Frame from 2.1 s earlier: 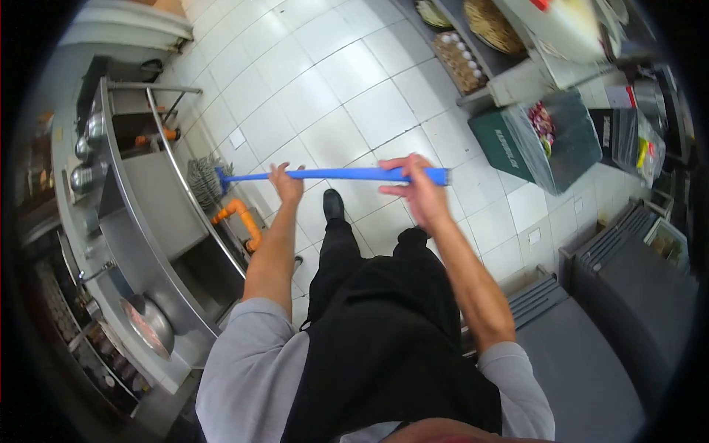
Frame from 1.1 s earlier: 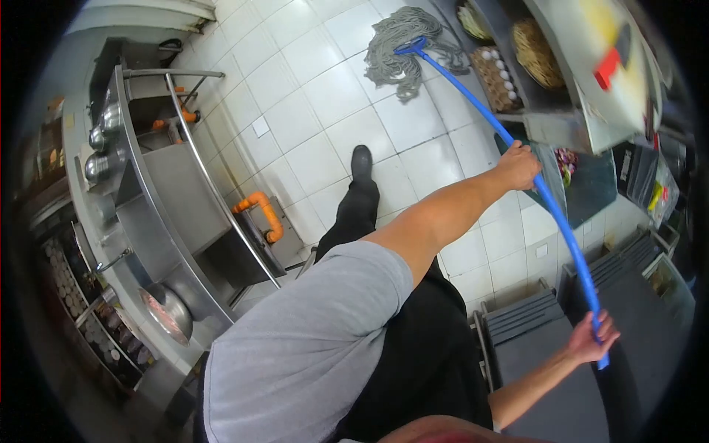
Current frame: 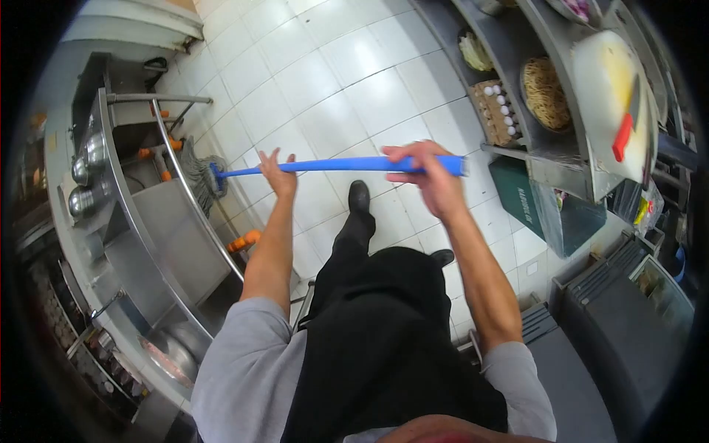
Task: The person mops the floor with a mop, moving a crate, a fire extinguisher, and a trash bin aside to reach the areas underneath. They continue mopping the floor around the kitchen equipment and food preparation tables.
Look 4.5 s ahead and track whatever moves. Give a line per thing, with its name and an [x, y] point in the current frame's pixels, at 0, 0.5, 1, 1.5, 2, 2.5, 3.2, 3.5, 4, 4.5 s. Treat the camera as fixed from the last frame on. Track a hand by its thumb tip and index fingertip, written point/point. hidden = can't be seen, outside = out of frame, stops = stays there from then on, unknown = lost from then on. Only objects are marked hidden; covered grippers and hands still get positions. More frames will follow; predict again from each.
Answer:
blue-handled string mop: [310, 166] [519, 192] [516, 270] [486, 318] [391, 138] [317, 179] [434, 379] [397, 324] [235, 222] [372, 336]
left hand: [292, 157]/[277, 149] [482, 154]/[484, 141] [488, 245]/[490, 228] [488, 359]/[489, 351] [375, 128]/[378, 116] [349, 207]/[349, 177] [440, 401]/[442, 395] [415, 339]/[416, 336] [277, 225]/[271, 207] [370, 308]/[369, 296]
right hand: [425, 140]/[413, 163] [595, 328]/[578, 322] [548, 364]/[540, 358] outside [517, 266]/[500, 258] [419, 297]/[412, 282] outside outside [290, 300]/[290, 293] [438, 411]/[436, 409]

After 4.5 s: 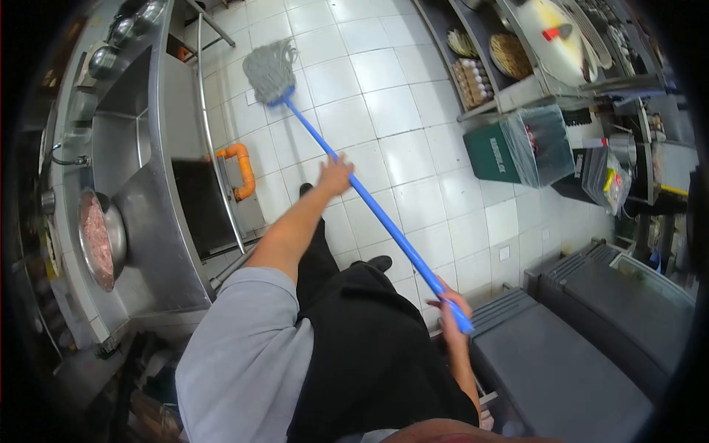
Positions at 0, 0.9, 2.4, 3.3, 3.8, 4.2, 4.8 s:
blue-handled string mop: [356, 184] [300, 163] [493, 179] [530, 236] [591, 260] [559, 213] [584, 269]
left hand: [351, 184]/[352, 171] [302, 167]/[302, 165] [527, 200]/[522, 195] [480, 223]/[473, 226] [566, 256]/[563, 253] [518, 203]/[522, 189] [565, 275]/[561, 269]
right hand: [443, 300]/[440, 294] [432, 232]/[412, 233] [672, 285]/[658, 289] [626, 269]/[616, 276] [656, 334]/[646, 337] [602, 297]/[596, 295] [652, 345]/[643, 348]

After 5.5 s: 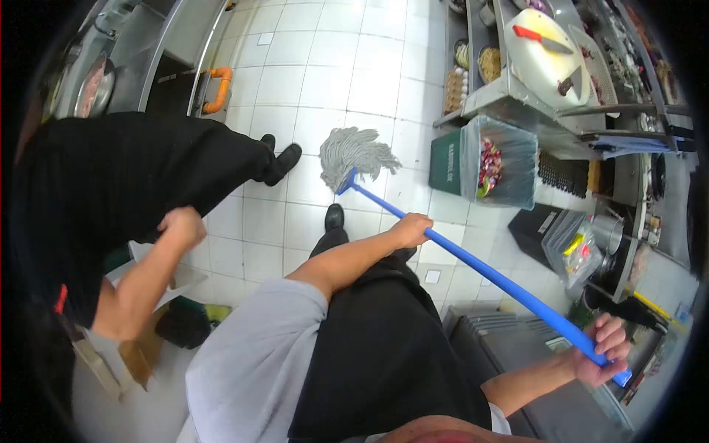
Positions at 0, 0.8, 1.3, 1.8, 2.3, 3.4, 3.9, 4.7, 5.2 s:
blue-handled string mop: [438, 238] [515, 286] [357, 284] [369, 303] [483, 255] [250, 240] [403, 256] [324, 269] [232, 310]
left hand: [430, 236]/[424, 232] [492, 265]/[486, 261] [355, 248]/[350, 249] [357, 270]/[342, 270] [507, 266]/[502, 261] [255, 232]/[240, 220] [430, 245]/[427, 243] [331, 248]/[330, 247] [247, 290]/[240, 290]
right hand: [624, 368]/[606, 359] [646, 372]/[637, 361] [602, 332]/[579, 327] [611, 305]/[594, 312] [642, 327]/[632, 328] [305, 272]/[304, 271] [590, 286]/[577, 289] [510, 294]/[492, 307] [246, 301]/[259, 307]

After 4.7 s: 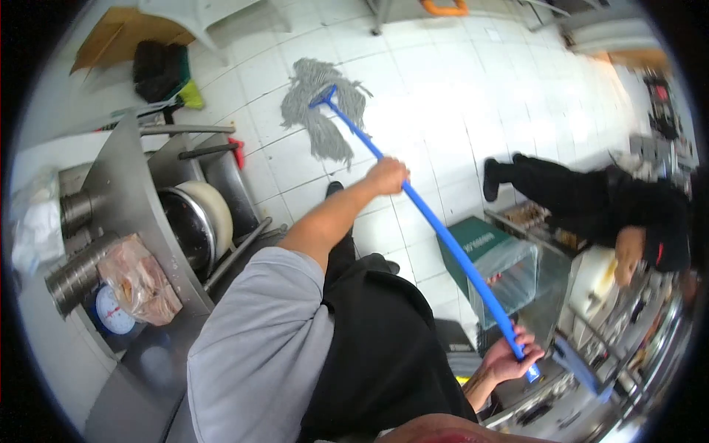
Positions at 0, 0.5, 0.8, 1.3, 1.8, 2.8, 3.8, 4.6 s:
blue-handled string mop: [410, 192] [271, 100] [327, 103] [465, 110] [378, 142] [508, 198] [529, 306] [457, 322]
left hand: [402, 183]/[402, 181] [274, 110]/[269, 102] [321, 108]/[312, 102] [466, 120]/[462, 116] [383, 138]/[375, 140] [499, 195]/[497, 186] [495, 267]/[489, 265] [446, 295]/[439, 297]
right hand: [544, 353]/[524, 353] [419, 122]/[401, 141] [504, 157]/[479, 171] [634, 321]/[604, 318] [613, 221]/[595, 242] [618, 329]/[607, 335] [591, 375]/[580, 373] [576, 372]/[564, 376]

